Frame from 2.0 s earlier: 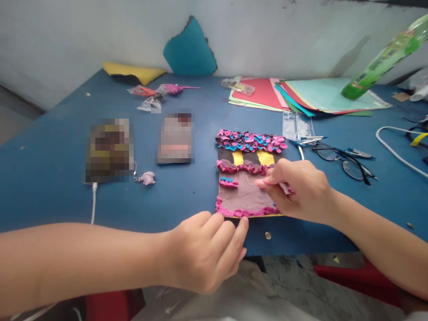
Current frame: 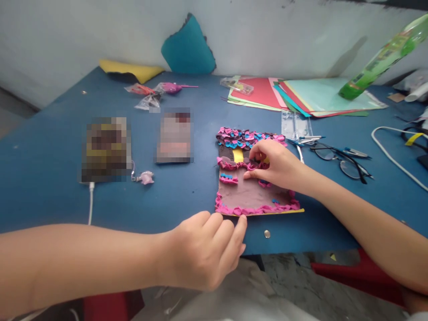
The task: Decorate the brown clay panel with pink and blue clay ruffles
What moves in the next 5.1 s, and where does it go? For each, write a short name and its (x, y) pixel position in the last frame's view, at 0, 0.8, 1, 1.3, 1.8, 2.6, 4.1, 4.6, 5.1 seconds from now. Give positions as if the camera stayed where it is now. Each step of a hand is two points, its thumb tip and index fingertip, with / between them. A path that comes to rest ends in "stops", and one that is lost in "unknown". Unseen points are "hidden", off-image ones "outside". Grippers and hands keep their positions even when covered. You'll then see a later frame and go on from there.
left hand: (242, 246)/(245, 221) (240, 245)/(245, 223) (239, 249)/(250, 229) (235, 250)/(259, 224) (233, 268)/(274, 247) (239, 238)/(250, 214) (240, 242)/(245, 221) stops
right hand: (242, 175)/(252, 162) (252, 166)/(251, 163) (260, 166)/(258, 168) (247, 250)/(246, 243) (270, 246)/(264, 216) (270, 154)/(292, 163) (239, 173)/(250, 166) (240, 169)/(245, 171) (244, 165)/(243, 164)

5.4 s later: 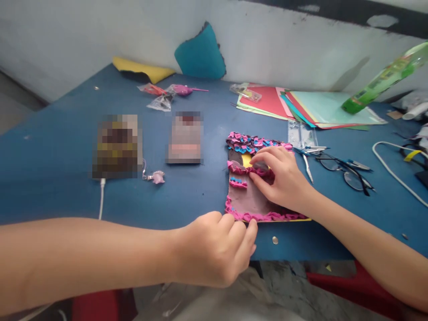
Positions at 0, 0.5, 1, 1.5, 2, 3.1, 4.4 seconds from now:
left hand: (250, 247)/(254, 226) (251, 235)/(272, 202) (262, 259)/(296, 234) (256, 252)/(264, 226) (252, 246)/(260, 226) stops
right hand: (254, 171)/(252, 167) (262, 233)/(250, 227) (269, 255)/(271, 249) (277, 176)/(278, 184) (269, 181)/(290, 191) (265, 192)/(285, 192) (263, 189)/(256, 189)

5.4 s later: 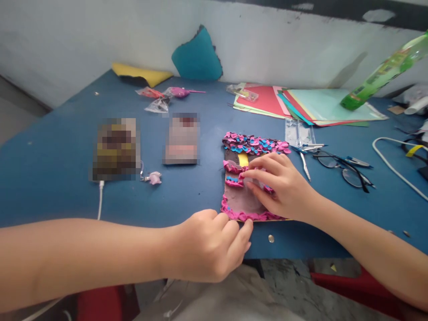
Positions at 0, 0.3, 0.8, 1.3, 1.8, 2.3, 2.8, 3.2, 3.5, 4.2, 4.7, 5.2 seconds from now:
left hand: (245, 244)/(250, 226) (245, 244)/(250, 226) (245, 243)/(250, 225) (241, 242)/(263, 213) (250, 251)/(281, 223) (245, 253)/(258, 239) (241, 248)/(252, 235) (240, 240)/(256, 222) (240, 241)/(255, 222) (239, 241)/(255, 223) (239, 243)/(253, 227) (242, 246)/(252, 229)
right hand: (250, 182)/(243, 180) (250, 184)/(242, 183) (248, 187)/(240, 184) (253, 231)/(255, 226) (260, 250)/(246, 244) (289, 180)/(287, 185) (278, 165)/(280, 175) (271, 168)/(274, 170) (271, 167)/(278, 172) (269, 176)/(298, 190) (264, 175)/(279, 176) (285, 187)/(277, 193)

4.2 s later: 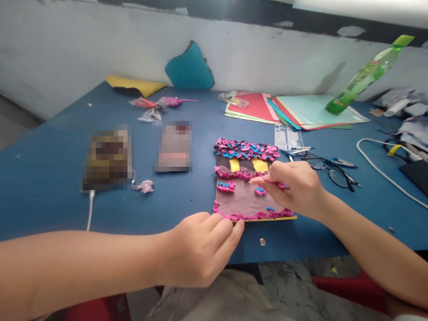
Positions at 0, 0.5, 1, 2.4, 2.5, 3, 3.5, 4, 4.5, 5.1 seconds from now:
left hand: (229, 245)/(245, 226) (229, 247)/(243, 230) (232, 250)/(242, 232) (251, 304)/(279, 258) (251, 307)/(277, 271) (239, 280)/(249, 261) (231, 246)/(245, 225) stops
right hand: (255, 180)/(282, 192) (252, 179)/(266, 180) (273, 190)/(266, 196) (231, 257)/(241, 274) (229, 259)/(248, 283) (276, 274)/(276, 249) (281, 166)/(276, 174) (267, 179)/(284, 190) (266, 186)/(298, 192) (271, 186)/(267, 186)

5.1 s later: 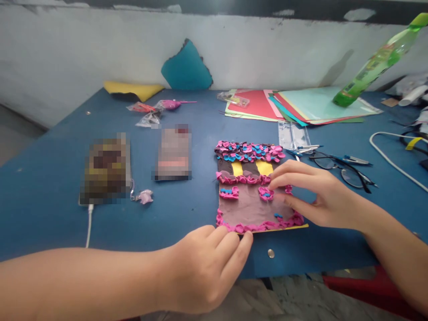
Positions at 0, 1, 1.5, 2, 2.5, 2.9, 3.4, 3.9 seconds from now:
brown clay panel with ruffles: (255, 187) (254, 186) (250, 165) (250, 165) (249, 166) (243, 178) (237, 181) (239, 182)
lump of pink clay: hidden hidden (231, 249) (249, 247) hidden hidden hidden hidden
left hand: (237, 265)/(254, 239) (242, 258)/(262, 243) (229, 252)/(250, 230) (222, 253)/(250, 240) (228, 249)/(224, 262) (229, 250)/(223, 262) (232, 250)/(236, 241) (233, 251)/(241, 231)
right hand: (278, 194)/(273, 194) (281, 199)/(267, 200) (252, 270)/(235, 245) (259, 253)/(255, 247) (276, 149)/(286, 161) (255, 188)/(269, 203) (258, 180)/(249, 179) (268, 157)/(272, 161)

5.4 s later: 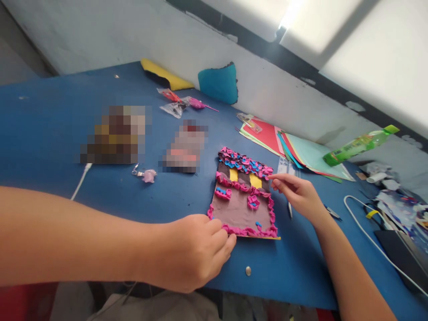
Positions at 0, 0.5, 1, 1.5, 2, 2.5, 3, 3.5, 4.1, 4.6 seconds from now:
brown clay panel with ruffles: (243, 195) (244, 195) (244, 195) (244, 195) (244, 195) (245, 195) (253, 188) stops
left hand: (225, 259)/(235, 243) (224, 259)/(235, 244) (224, 259)/(233, 244) (224, 258)/(234, 243) (223, 258)/(234, 243) (225, 258)/(236, 243) (225, 269)/(254, 252) (242, 258)/(260, 244) (233, 238)/(252, 246) (225, 233)/(229, 245)
right hand: (273, 181)/(267, 180) (271, 183)/(271, 183) (271, 184)/(290, 193) (266, 191)/(288, 195) (280, 191)/(269, 192) (270, 187)/(268, 193) (277, 181)/(276, 188) (250, 275)/(237, 263) (277, 258)/(267, 260) (282, 183)/(279, 185)

